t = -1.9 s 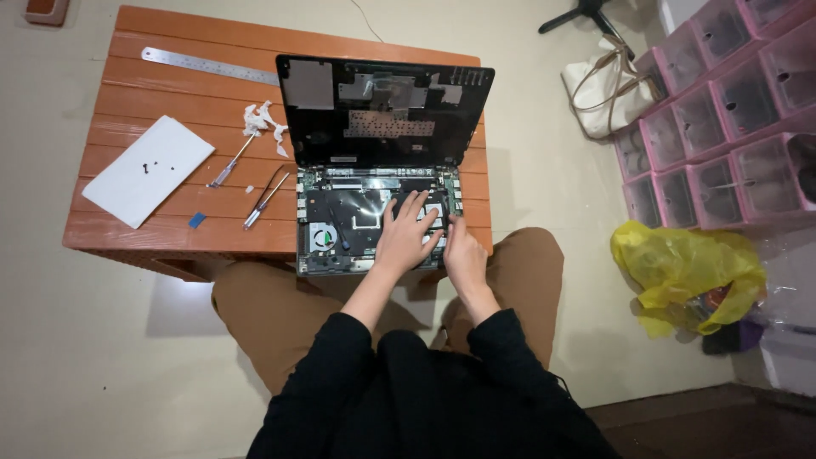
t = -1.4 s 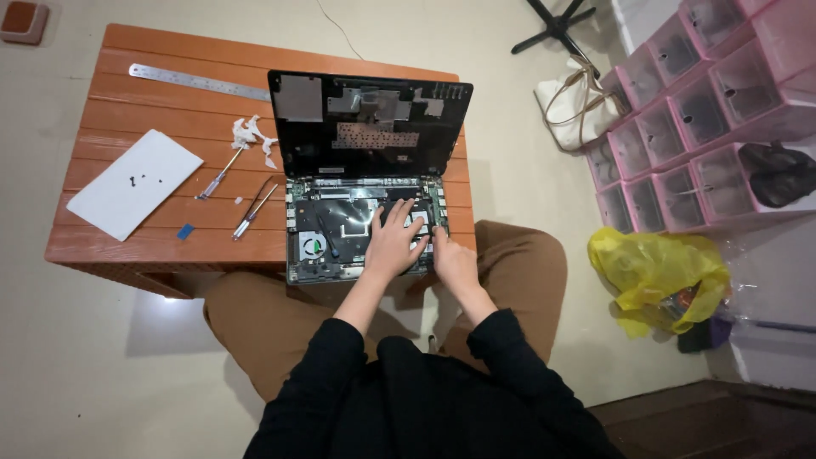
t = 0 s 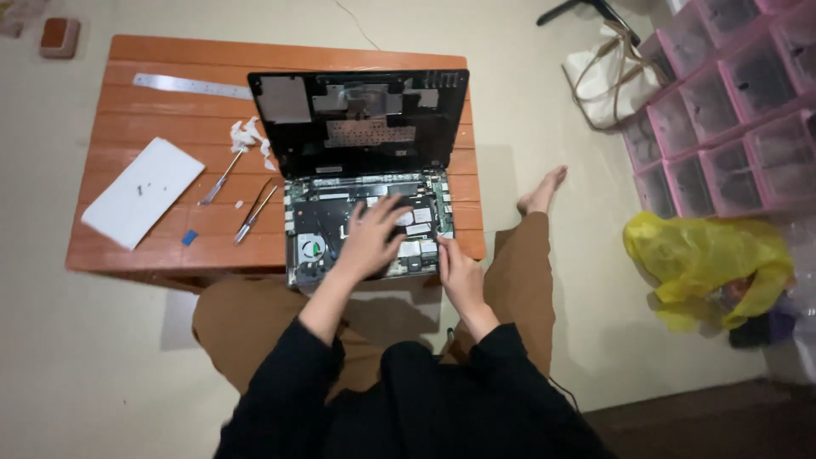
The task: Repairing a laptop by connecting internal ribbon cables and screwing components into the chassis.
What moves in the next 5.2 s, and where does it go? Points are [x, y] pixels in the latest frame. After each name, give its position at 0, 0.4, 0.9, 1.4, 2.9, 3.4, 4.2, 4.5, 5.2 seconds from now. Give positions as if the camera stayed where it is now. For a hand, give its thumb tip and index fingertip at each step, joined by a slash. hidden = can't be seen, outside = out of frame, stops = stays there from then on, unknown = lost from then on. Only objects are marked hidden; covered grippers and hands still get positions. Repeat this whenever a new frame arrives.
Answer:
left hand: [401, 239]/[409, 214] [413, 246]/[412, 228] [424, 245]/[431, 228] [429, 244]/[429, 231] [400, 205]/[402, 186] [401, 214]/[408, 196] [411, 225]/[409, 199] [420, 221]/[414, 199] [437, 228]/[426, 199]
right hand: [441, 250]/[437, 242] [446, 256]/[442, 247] [459, 263]/[450, 251] [459, 260]/[450, 248] stops

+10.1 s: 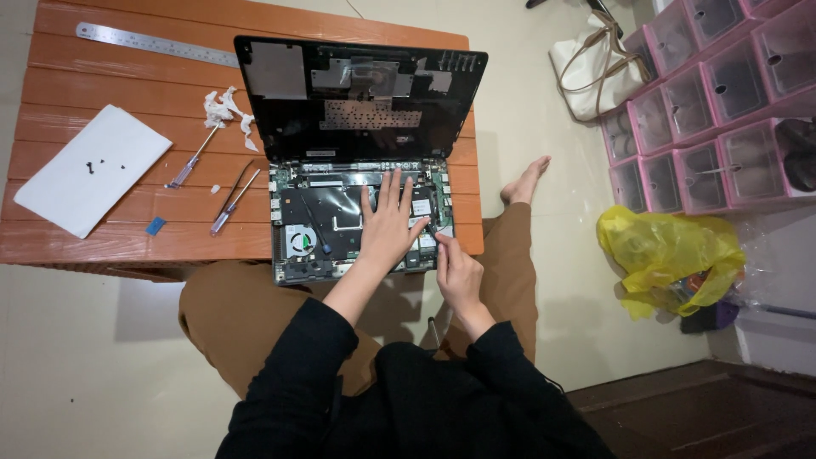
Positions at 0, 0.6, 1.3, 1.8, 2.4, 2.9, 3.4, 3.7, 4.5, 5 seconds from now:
small black brush: [315, 226] [315, 226] [315, 226] [315, 226] [315, 226] [315, 226] [315, 226] [295, 222] [275, 242] [247, 233]
left hand: [430, 216]/[410, 180] [430, 215]/[410, 180] [430, 215]/[409, 179] [430, 216]/[408, 182] [430, 216]/[409, 182] [425, 220]/[406, 182] [333, 244]/[316, 231] [308, 247]/[302, 232] [268, 251]/[269, 237] [242, 242]/[246, 241]

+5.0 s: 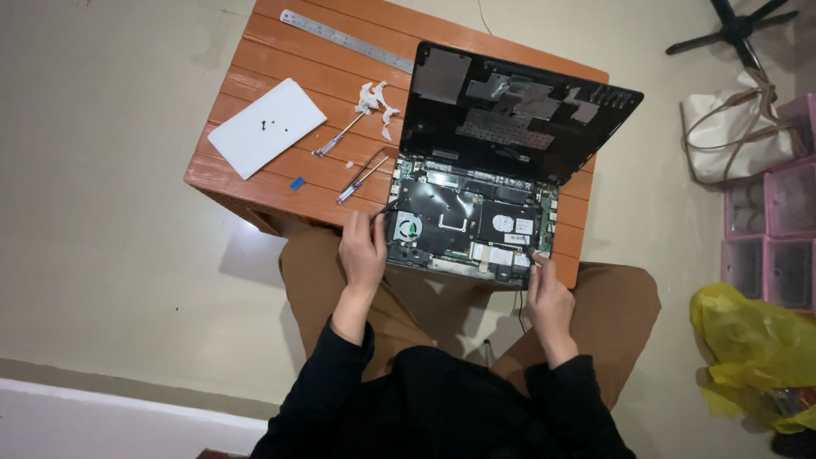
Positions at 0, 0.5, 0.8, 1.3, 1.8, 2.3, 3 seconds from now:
small black brush: [384, 210] [404, 184] [405, 188] [404, 184] [406, 190] [404, 187] [400, 252]
left hand: [380, 217]/[381, 217] [398, 193]/[395, 191] [399, 190]/[398, 190] [398, 191]/[395, 191] [401, 191]/[398, 192] [401, 192]/[398, 194] [395, 261]/[393, 261]

